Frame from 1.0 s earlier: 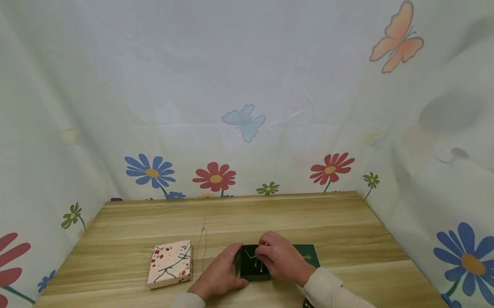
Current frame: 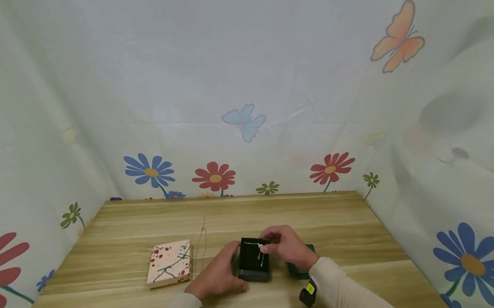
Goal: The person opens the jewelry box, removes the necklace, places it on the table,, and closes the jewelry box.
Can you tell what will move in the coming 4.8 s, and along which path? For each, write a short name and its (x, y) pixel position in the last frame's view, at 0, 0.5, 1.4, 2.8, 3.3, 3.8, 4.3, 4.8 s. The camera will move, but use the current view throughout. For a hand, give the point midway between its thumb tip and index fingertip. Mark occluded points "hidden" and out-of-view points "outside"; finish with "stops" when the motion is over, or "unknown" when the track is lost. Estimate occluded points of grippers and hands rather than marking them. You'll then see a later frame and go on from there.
silver pendant necklace: (259, 251) (258, 242) (259, 232) (263, 217) (263, 215) (265, 213) (277, 212) (275, 202)
black velvet box insert: (254, 254) (252, 246) (253, 244) (256, 257) (256, 260) (256, 261) (255, 266) (252, 265)
left hand: (244, 259) (244, 240) (243, 236) (247, 249) (248, 252) (249, 254) (248, 260) (244, 258)
right hand: (253, 241) (252, 233) (253, 227) (256, 195) (258, 190) (261, 185) (269, 179) (271, 178)

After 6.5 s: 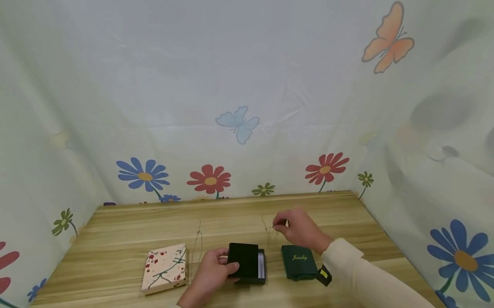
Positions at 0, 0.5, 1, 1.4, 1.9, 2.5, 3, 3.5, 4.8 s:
silver pendant necklace: (269, 230) (271, 256) (271, 264) stops
green jewelry box lid: (299, 260) (299, 260) (299, 260) (299, 260) (299, 260) (299, 260) (299, 260) (299, 260) (253, 263)
left hand: (233, 256) (233, 256) (233, 253) (236, 252) (240, 252) (240, 255) (240, 262) (241, 268) (237, 264)
right hand: (268, 226) (270, 275) (270, 295) (262, 273) (247, 254) (249, 256) (247, 256) (252, 253) (245, 262)

